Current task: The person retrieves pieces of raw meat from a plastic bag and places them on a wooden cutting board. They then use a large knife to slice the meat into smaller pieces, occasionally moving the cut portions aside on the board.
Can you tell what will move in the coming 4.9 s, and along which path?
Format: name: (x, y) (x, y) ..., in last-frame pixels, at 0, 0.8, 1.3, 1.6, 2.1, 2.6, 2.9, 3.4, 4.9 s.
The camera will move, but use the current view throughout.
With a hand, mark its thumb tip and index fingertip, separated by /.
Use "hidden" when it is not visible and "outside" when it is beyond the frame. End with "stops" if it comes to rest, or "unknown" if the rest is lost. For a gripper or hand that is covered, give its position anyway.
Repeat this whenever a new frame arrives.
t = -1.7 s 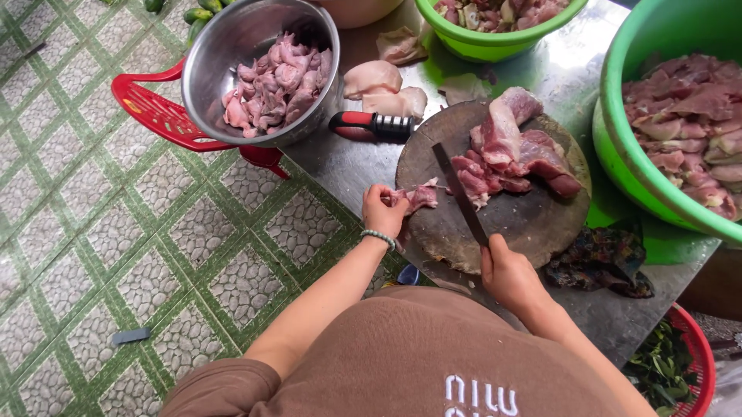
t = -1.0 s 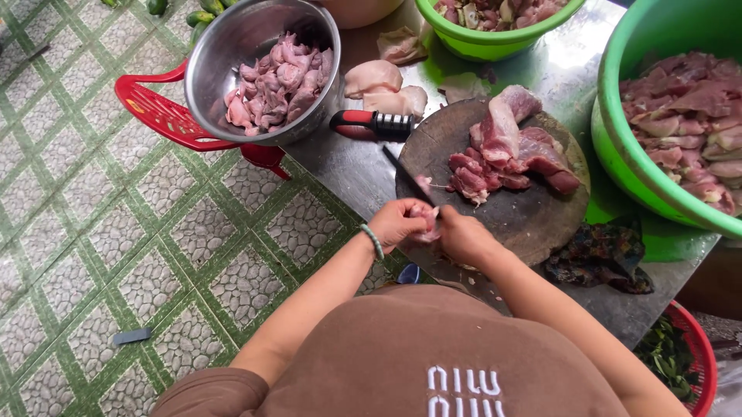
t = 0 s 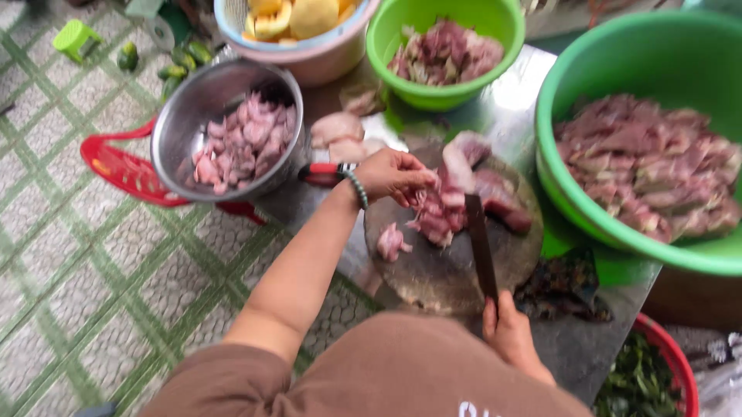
large dark-bladed knife: (482, 257) (450, 248) (429, 258) (423, 265) (411, 274) (374, 231) (422, 276) (385, 249) (493, 250)
small fatty piece of raw meat: (392, 242) (392, 250) (386, 247) (384, 242) (382, 246) (381, 240) (378, 250) (374, 259) (437, 247)
left hand: (428, 180)/(430, 181) (389, 248)/(384, 243) (373, 246)/(375, 241) (379, 243)/(373, 240) (380, 240)/(371, 241) (381, 246)/(373, 243) (376, 241)/(371, 238) (378, 241)/(371, 240) (438, 271)/(437, 264)
right hand: (487, 306)/(492, 306) (464, 296)/(470, 295) (443, 300)/(451, 303) (442, 304)/(448, 307) (437, 314)/(444, 314) (401, 270)/(403, 263) (444, 311)/(450, 311) (410, 288)/(415, 282) (497, 297)/(501, 299)

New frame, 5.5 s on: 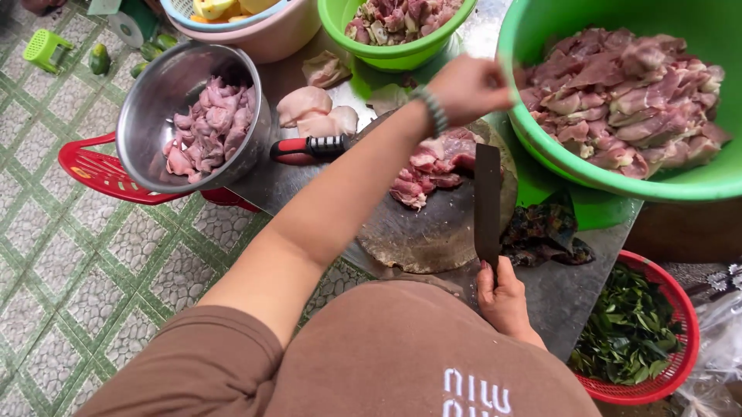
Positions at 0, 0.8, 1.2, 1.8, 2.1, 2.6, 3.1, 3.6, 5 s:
large dark-bladed knife: (488, 215) (423, 218) (398, 233) (366, 221) (379, 186) (391, 239) (383, 240) (371, 236) (469, 199)
small marbled piece of raw meat: hidden (363, 217) (355, 218) (350, 208) (353, 217) (355, 216) (352, 227) (353, 221) (356, 239)
left hand: (516, 99)/(500, 85) (355, 219)/(356, 205) (353, 223)/(344, 212) (361, 221)/(353, 217) (356, 226)/(347, 225) (361, 226)/(347, 221) (350, 231)/(345, 227) (356, 229)/(345, 230) (368, 148)/(363, 148)
right hand: (482, 267)/(484, 262) (436, 267)/(440, 265) (420, 274)/(428, 273) (397, 253)/(398, 244) (394, 218)/(400, 215) (420, 273)/(428, 269) (412, 276)/(421, 276) (405, 271)/(410, 267) (466, 246)/(470, 244)

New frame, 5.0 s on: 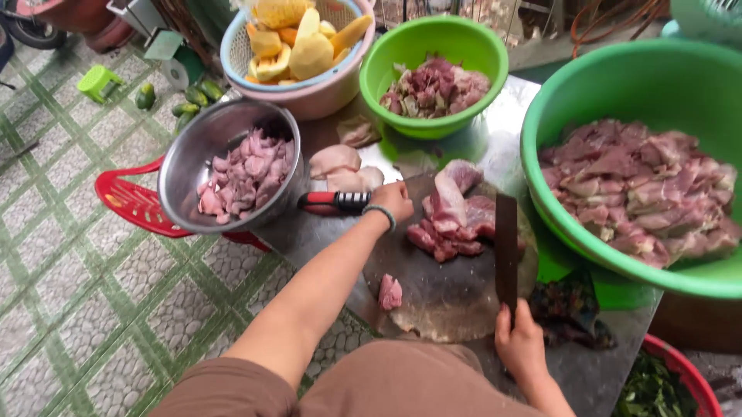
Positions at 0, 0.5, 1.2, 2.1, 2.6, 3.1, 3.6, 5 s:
large dark-bladed knife: (507, 262) (512, 257) (439, 284) (413, 258) (453, 265) (467, 279) (446, 273) (429, 289)
small marbled piece of raw meat: (390, 292) (390, 292) (404, 267) (405, 268) (434, 272) (451, 267) (438, 263) (391, 260)
left hand: (409, 200)/(404, 199) (436, 165)/(425, 133) (406, 263)/(402, 258) (413, 257)/(400, 257) (404, 265)/(403, 263) (438, 270)/(430, 265) (434, 259)/(432, 259) (394, 247)/(387, 251)
right hand: (501, 310)/(505, 308) (507, 303)/(512, 302) (461, 325)/(468, 324) (428, 295)/(434, 295) (461, 311)/(468, 312) (475, 310)/(482, 310) (473, 319)/(478, 315) (453, 329)/(459, 327)

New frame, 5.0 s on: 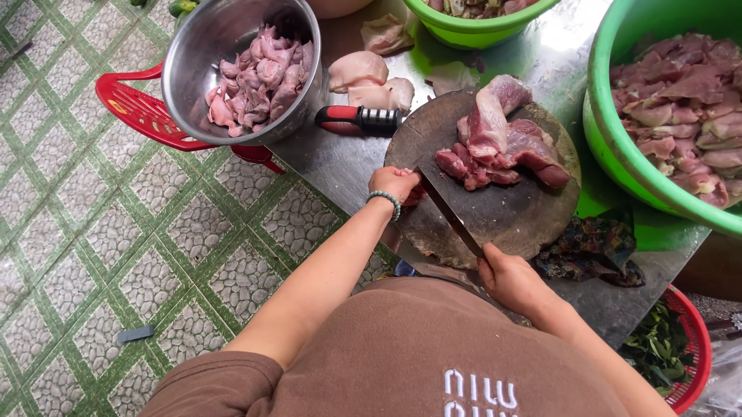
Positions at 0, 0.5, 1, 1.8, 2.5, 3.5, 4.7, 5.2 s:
large dark-bladed knife: (456, 221) (428, 195) (445, 182) (467, 167) (511, 177) (434, 211) (469, 201) (535, 198)
small marbled piece of raw meat: (413, 191) (411, 196) (425, 184) (449, 180) hidden hidden hidden hidden
small pink chunk of raw meat: hidden hidden hidden hidden (443, 178) (407, 181) (405, 161) (455, 162)
left hand: (417, 178)/(409, 181) (419, 184)/(409, 184) (403, 184)/(397, 180) (444, 176)/(439, 171) (437, 153)/(428, 156) (399, 184)/(394, 182) (407, 171)/(402, 168) (463, 182)/(464, 163)
right hand: (479, 262)/(484, 261) (445, 230)/(451, 230) (457, 214)/(454, 213) (480, 207)/(480, 213) (506, 216)/(506, 221) (462, 246)/(469, 243) (492, 247)/(495, 245) (522, 242)/(521, 247)

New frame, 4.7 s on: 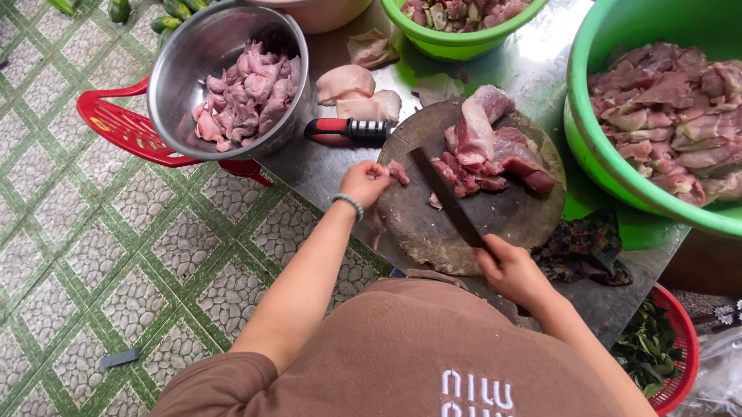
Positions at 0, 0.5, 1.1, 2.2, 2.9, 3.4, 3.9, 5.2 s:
large dark-bladed knife: (454, 210) (518, 205) (516, 204) (446, 217) (439, 208) (439, 207) (449, 222) (421, 198)
small pink chunk of raw meat: (392, 171) (440, 172) outside hidden hidden hidden hidden hidden
left hand: (393, 182)/(389, 178) (449, 191)/(449, 173) (711, 80)/(727, 35) (415, 177)/(409, 174) (421, 184)/(410, 182) (413, 184)/(412, 177) (419, 179)/(409, 180) (405, 186)/(399, 184)
right hand: (479, 255)/(481, 252) (507, 249)/(506, 253) (509, 250)/(506, 251) (460, 254)/(465, 253) (455, 247)/(463, 247) (454, 247)/(462, 246) (473, 262)/(480, 259) (445, 232)/(451, 228)

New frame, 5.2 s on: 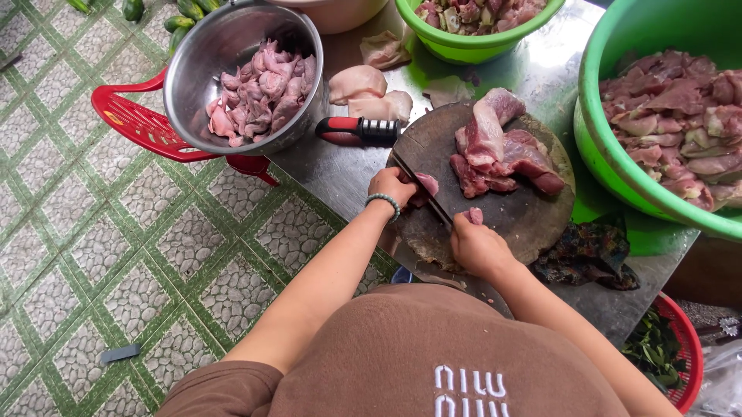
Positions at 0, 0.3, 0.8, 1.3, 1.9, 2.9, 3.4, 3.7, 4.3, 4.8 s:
large dark-bladed knife: (430, 199) (477, 202) (566, 222) (566, 222) (539, 202) (456, 221) (428, 164) (462, 126) (451, 185) (452, 226)
small red chunk of raw meat: (422, 188) (414, 192) (483, 213) outside hidden hidden hidden hidden hidden hidden
long strip of raw meat: (472, 181) (472, 181) (472, 181) (472, 181) (456, 195) (437, 183) (434, 171) (438, 184) (434, 185) (430, 181)
left hand: (414, 187)/(408, 186) (408, 183)/(405, 185) (485, 216)/(484, 200) (595, 78)/(582, 42) (441, 194)/(436, 184) (430, 194)/(427, 184) (429, 200)/(429, 189) (430, 197)/(428, 186) (433, 200)/(430, 193) (428, 200)/(425, 191)
right hand: (454, 233)/(460, 229) (482, 233)/(482, 241) (555, 262)/(552, 268) (552, 269)/(549, 276) (527, 248)/(526, 256) (475, 267)/(478, 263) (441, 209)/(446, 191) (464, 168)/(473, 162) (464, 223)/(471, 222) (471, 277)/(476, 269)

